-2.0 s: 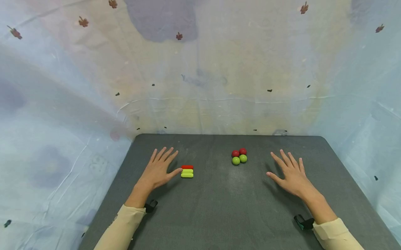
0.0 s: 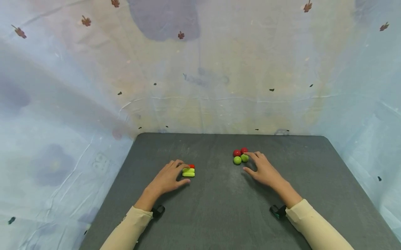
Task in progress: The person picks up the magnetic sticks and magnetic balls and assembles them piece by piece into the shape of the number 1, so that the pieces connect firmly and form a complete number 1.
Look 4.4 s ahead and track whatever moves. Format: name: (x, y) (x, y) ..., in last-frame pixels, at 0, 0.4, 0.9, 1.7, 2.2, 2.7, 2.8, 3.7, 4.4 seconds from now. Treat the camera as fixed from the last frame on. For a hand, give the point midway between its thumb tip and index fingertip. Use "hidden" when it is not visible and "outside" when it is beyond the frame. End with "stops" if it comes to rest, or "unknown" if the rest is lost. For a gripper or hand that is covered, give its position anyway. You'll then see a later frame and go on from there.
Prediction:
yellow-green magnetic stick: (189, 174) (189, 174) (189, 174) (191, 178) (205, 179) (215, 179) (216, 179) (222, 178) (234, 178)
green magnetic ball: (237, 160) (237, 160) (237, 160) (234, 167) (231, 170) (229, 173) (229, 173) (230, 173) (244, 173)
left hand: (187, 176) (187, 177) (188, 179) (189, 181) (203, 181) (212, 181) (213, 181) (219, 180) (228, 168)
right hand: (242, 162) (238, 162) (236, 163) (231, 168) (228, 172) (226, 175) (225, 175) (227, 175) (239, 174)

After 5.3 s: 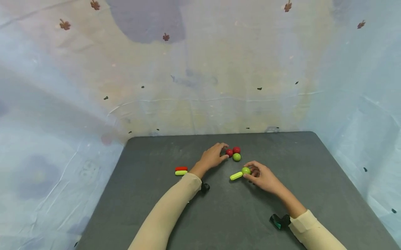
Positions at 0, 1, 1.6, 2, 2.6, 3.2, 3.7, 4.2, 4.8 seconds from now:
red magnetic ball: (229, 153) (224, 158) (221, 164) (220, 170) (219, 173) (219, 174) (223, 176) (225, 176) (227, 174)
left hand: (227, 153) (224, 158) (221, 166) (220, 172) (219, 173) (219, 175) (221, 176) (221, 176) (202, 173)
right hand: (242, 172) (239, 170) (239, 170) (238, 169) (235, 171) (229, 174) (224, 178) (224, 176) (226, 173)

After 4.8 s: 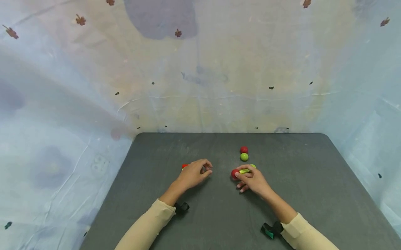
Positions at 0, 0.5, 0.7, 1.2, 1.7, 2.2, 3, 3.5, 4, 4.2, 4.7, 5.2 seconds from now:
yellow-green magnetic stick: (244, 171) (246, 170) (245, 170) (246, 171) (245, 171) (246, 170) (246, 171) (246, 171) (248, 171) (250, 170) (255, 170) (258, 171)
yellow-green magnetic stick: (189, 170) (189, 170) (188, 170) (188, 171) (190, 173) (202, 176) (219, 179) (227, 179) (231, 177) (234, 177) (238, 177) (241, 178)
green magnetic ball: (253, 167) (254, 166) (254, 167) (254, 167) (254, 166) (254, 166) (254, 167) (255, 166) (257, 166) (258, 166) (263, 166) (266, 166)
red magnetic ball: (236, 174) (237, 172) (237, 173) (237, 173) (237, 173) (237, 173) (238, 173) (238, 173) (240, 173) (242, 173) (247, 172) (249, 172)
left hand: (209, 171) (190, 170) (187, 171) (185, 174) (188, 176) (200, 177) (218, 181) (225, 180) (230, 179) (232, 179) (235, 172) (238, 161)
right hand: (234, 173) (235, 172) (236, 172) (236, 173) (236, 172) (236, 173) (236, 172) (237, 173) (238, 173) (239, 173) (244, 172) (247, 173)

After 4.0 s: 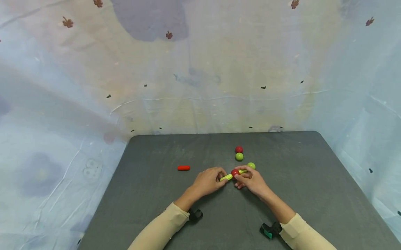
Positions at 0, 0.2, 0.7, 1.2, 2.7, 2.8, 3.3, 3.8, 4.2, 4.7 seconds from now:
yellow-green magnetic stick: (243, 171) (245, 170) (250, 169) (252, 170) (252, 170) (253, 170) (253, 169) (252, 168) stops
yellow-green magnetic stick: (226, 178) (228, 178) (233, 177) (236, 178) (236, 177) (236, 177) (236, 174) (235, 173) stops
green magnetic ball: (251, 166) (253, 166) (257, 165) (260, 165) (261, 166) (261, 166) (261, 165) (260, 165) stops
green magnetic ball: (239, 157) (239, 157) (239, 157) (239, 157) (232, 160) (231, 161) (225, 164) (221, 171) (222, 175) (223, 176)
red magnetic ball: (235, 173) (236, 173) (242, 171) (244, 172) (245, 172) (245, 172) (244, 170) (244, 169) stops
left hand: (225, 180) (227, 179) (230, 172) (233, 161) (232, 161) (231, 161) (225, 165) (220, 172) (221, 177) (222, 178)
right hand: (233, 173) (234, 173) (239, 172) (241, 173) (242, 173) (242, 173) (242, 170) (241, 169) stops

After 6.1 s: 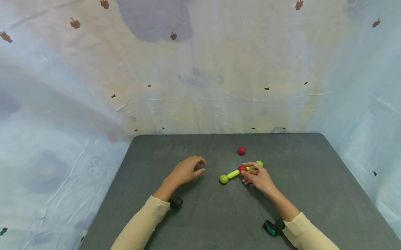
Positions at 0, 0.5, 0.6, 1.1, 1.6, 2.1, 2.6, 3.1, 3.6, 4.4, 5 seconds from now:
red magnetic stick: (186, 168) (186, 168) (186, 168) (186, 168) (188, 168) (196, 173) (207, 180) (213, 183) (216, 183) stops
left hand: (203, 169) (190, 167) (188, 167) (185, 169) (187, 170) (195, 175) (205, 182) (211, 186) (214, 186) (223, 171) (233, 157)

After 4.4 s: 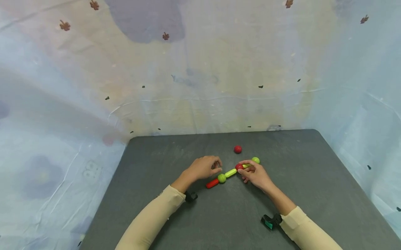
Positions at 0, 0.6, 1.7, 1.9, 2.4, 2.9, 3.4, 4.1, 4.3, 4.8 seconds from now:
red magnetic ball: (238, 149) (238, 149) (235, 151) (233, 153) (226, 155) (217, 159) (210, 165) (202, 175) (200, 178) (198, 185)
left hand: (219, 170) (229, 156) (234, 152) (231, 153) (225, 155) (216, 160) (209, 167) (201, 177) (199, 180) (197, 187)

